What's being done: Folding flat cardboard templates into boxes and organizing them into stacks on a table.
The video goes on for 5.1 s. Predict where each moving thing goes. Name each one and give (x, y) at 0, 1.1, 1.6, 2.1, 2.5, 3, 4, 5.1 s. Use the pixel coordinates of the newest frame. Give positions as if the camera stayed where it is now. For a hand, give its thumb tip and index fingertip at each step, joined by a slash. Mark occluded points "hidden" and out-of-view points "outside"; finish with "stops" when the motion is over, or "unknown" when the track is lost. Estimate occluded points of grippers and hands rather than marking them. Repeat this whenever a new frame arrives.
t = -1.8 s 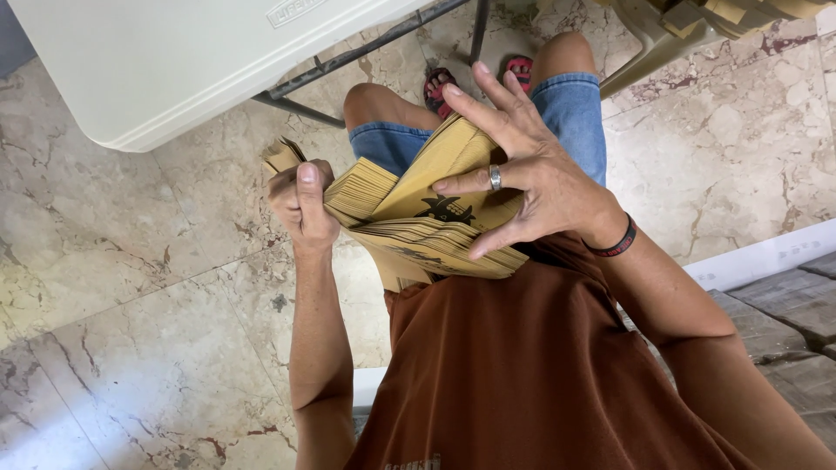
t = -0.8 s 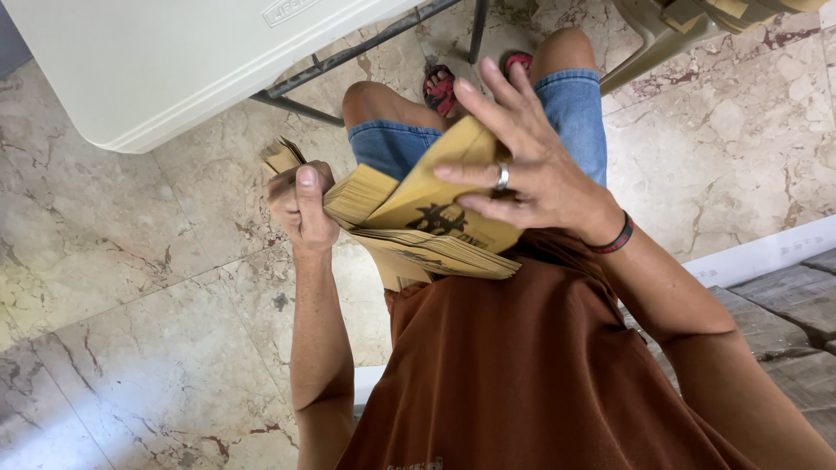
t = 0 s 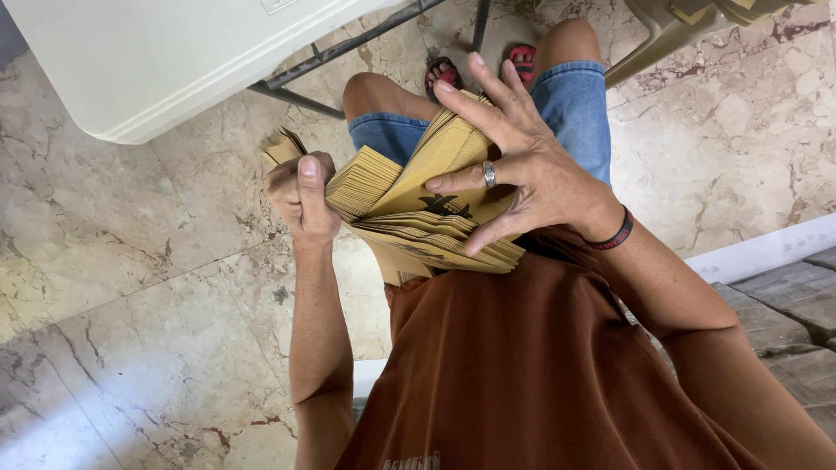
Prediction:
stack of flat cardboard box templates: (418, 202) (417, 205) (417, 203) (418, 203) (416, 203) (414, 204) (414, 203) (435, 170)
left hand: (312, 162)/(311, 208) (312, 163)/(311, 209) (316, 157)/(314, 204) (316, 159)/(313, 206) (315, 162)/(309, 210) (314, 162)/(308, 208) (315, 158)/(313, 206) (419, 50)/(414, 92)
right hand: (462, 255)/(428, 188) (456, 216)/(434, 191) (468, 216)/(424, 187) (454, 252)/(424, 187) (459, 252)/(425, 192) (458, 246)/(423, 192) (444, 250)/(414, 190) outside

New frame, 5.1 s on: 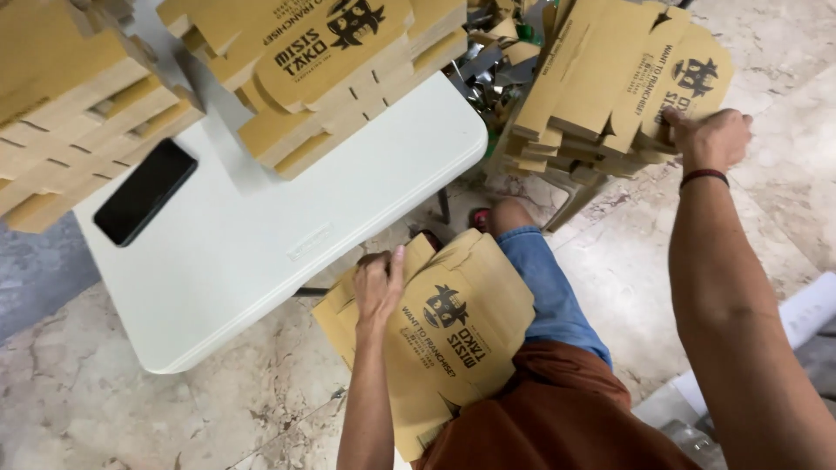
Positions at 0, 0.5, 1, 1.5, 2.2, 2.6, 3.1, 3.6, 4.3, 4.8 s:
stack of flat cardboard box templates: (431, 333) (431, 324) (368, 337) (411, 339) (446, 316) (479, 322) (534, 228) (324, 47) (282, 82) (286, 77)
single flat cardboard box template: (634, 72) (653, 62) (480, 306) (433, 336) (452, 312) hidden hidden hidden hidden hidden
left hand: (399, 250)/(401, 275) (396, 239)/(401, 271) (407, 256)/(402, 248) (337, 343)/(336, 342) (407, 338)/(361, 323) (443, 360)/(383, 324) (431, 330)/(452, 278) (224, 163)/(168, 117) (252, 216)/(178, 173) (229, 189)/(216, 163)
right hand: (659, 107)/(714, 128) (723, 90)/(720, 92) (572, 270)/(579, 277) (506, 305)/(525, 303) (395, 297)/(408, 261) (459, 337)/(467, 283) (578, 182)/(569, 181) (430, 35)/(432, 0) (414, 92)/(397, 21) (431, 42)/(409, 28)

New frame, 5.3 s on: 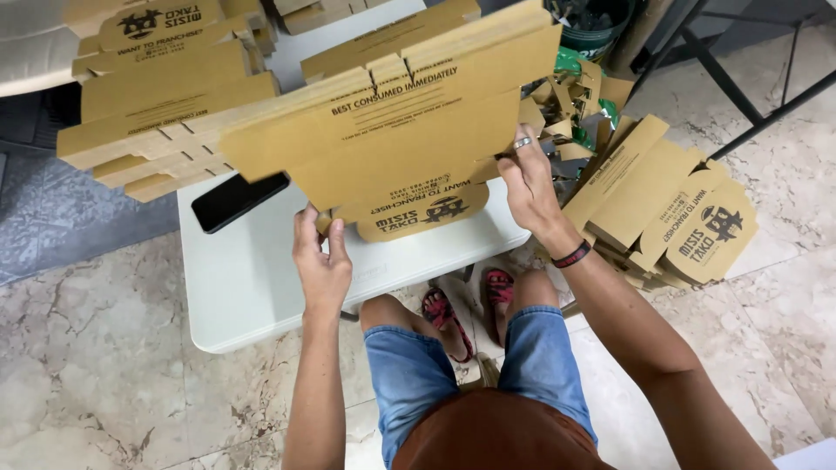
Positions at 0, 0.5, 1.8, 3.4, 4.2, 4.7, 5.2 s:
stack of flat cardboard box templates: (398, 137) (408, 143) (416, 74) (411, 105) (408, 77) stops
left hand: (332, 221)/(319, 194) (343, 228)/(316, 196) (342, 110)/(343, 102) (401, 18)/(384, 18) (592, 204)/(566, 179) (614, 230)/(590, 216) (607, 206)/(597, 218)
right hand: (505, 152)/(493, 114) (502, 182)/(505, 141) (497, 44)/(497, 38) (446, 176)/(461, 199) (703, 243)/(715, 255) (714, 244)/(734, 253) (716, 243)/(734, 250)

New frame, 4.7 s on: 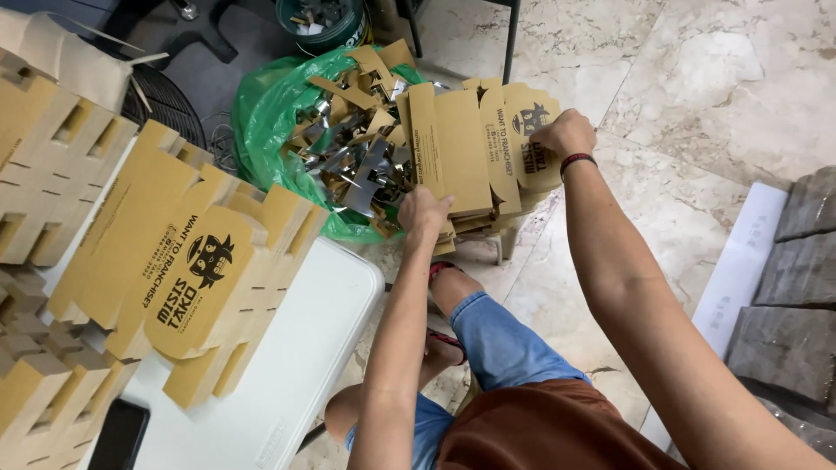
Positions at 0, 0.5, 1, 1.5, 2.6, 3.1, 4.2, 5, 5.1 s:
stack of flat cardboard box templates: (481, 146) (486, 138) (490, 145) (482, 144) (447, 233) (237, 384) (239, 336) (246, 390) (246, 398)
left hand: (452, 199)/(429, 199) (430, 187)/(434, 199) (445, 201)/(446, 203) (450, 197)/(437, 202) (356, 338)/(275, 316) (226, 464)/(224, 449) (242, 430)/(225, 433) (239, 443)/(226, 441) (235, 460)/(212, 452)
right hand: (534, 145)/(554, 138) (536, 140)/(554, 134) (541, 141)/(562, 133) (525, 128)/(554, 125) (415, 270)/(449, 213) outside/(167, 413) outside outside outside

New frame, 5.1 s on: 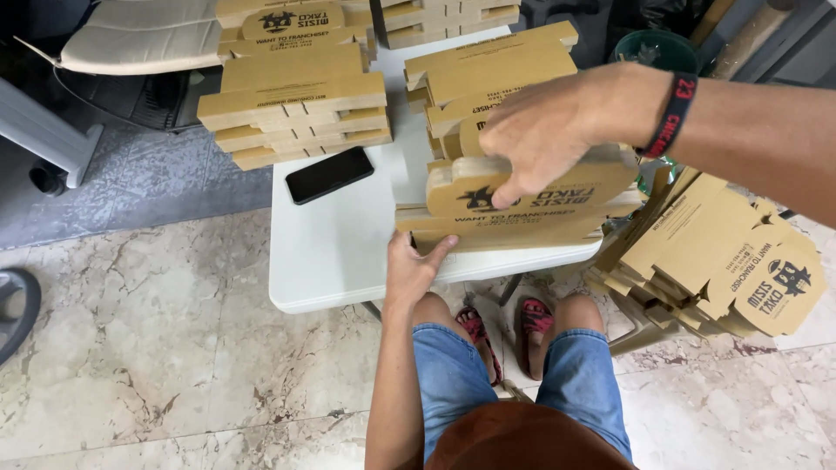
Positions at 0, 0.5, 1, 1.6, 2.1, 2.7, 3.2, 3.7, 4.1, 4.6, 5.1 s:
stack of flat cardboard box templates: (522, 209) (511, 274) (483, 371) (458, 389) (468, 390) (481, 399) (477, 402) (476, 409) (473, 408) (472, 404) (486, 407)
left hand: (453, 239)/(434, 222) (406, 325)/(410, 289) (456, 356)/(440, 356) (407, 360)/(402, 332) (408, 376)/(404, 357) (477, 312)/(465, 330) (494, 321)/(475, 328) (461, 336)/(442, 367) (434, 330)/(428, 360) (455, 338)/(433, 361) (429, 344)/(426, 378)
right hand: (500, 209)/(533, 175) (580, 248)/(615, 254) (551, 335)/(568, 322) (480, 318)/(488, 338) (488, 335)/(526, 344) (482, 353)/(520, 357) (481, 368)/(516, 365) (477, 386)/(508, 372) (470, 388)/(504, 379) (478, 374)/(518, 366) (490, 407)/(512, 368)

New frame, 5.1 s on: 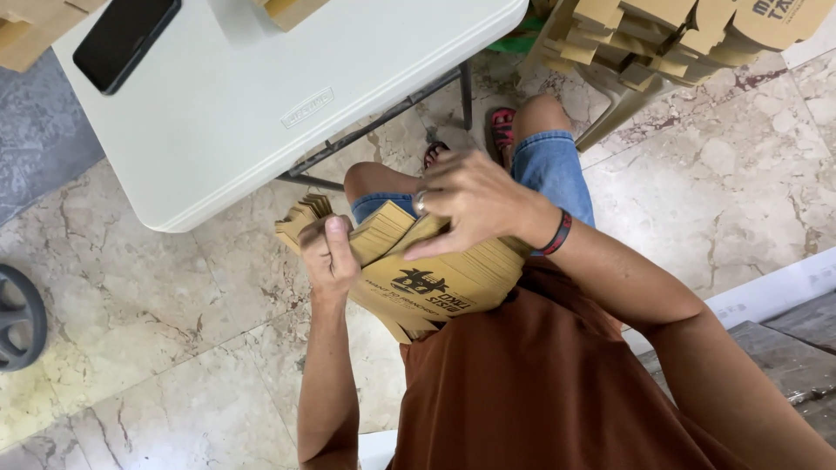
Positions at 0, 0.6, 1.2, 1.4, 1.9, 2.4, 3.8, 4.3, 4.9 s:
stack of flat cardboard box templates: (411, 268) (424, 276) (426, 285) (425, 284) (427, 271) stops
left hand: (331, 221)/(348, 256) (305, 246)/(333, 281) (300, 262)/(334, 292) (301, 264)/(336, 294) (303, 261)/(330, 288) stops
right hand: (404, 272)/(425, 218) (513, 271)/(484, 249) (503, 274)/(483, 264) (500, 271)/(478, 260) (502, 274)/(461, 238) (497, 272)/(465, 244) (489, 271)/(459, 246) (483, 258)/(454, 242) (487, 279)/(458, 245)

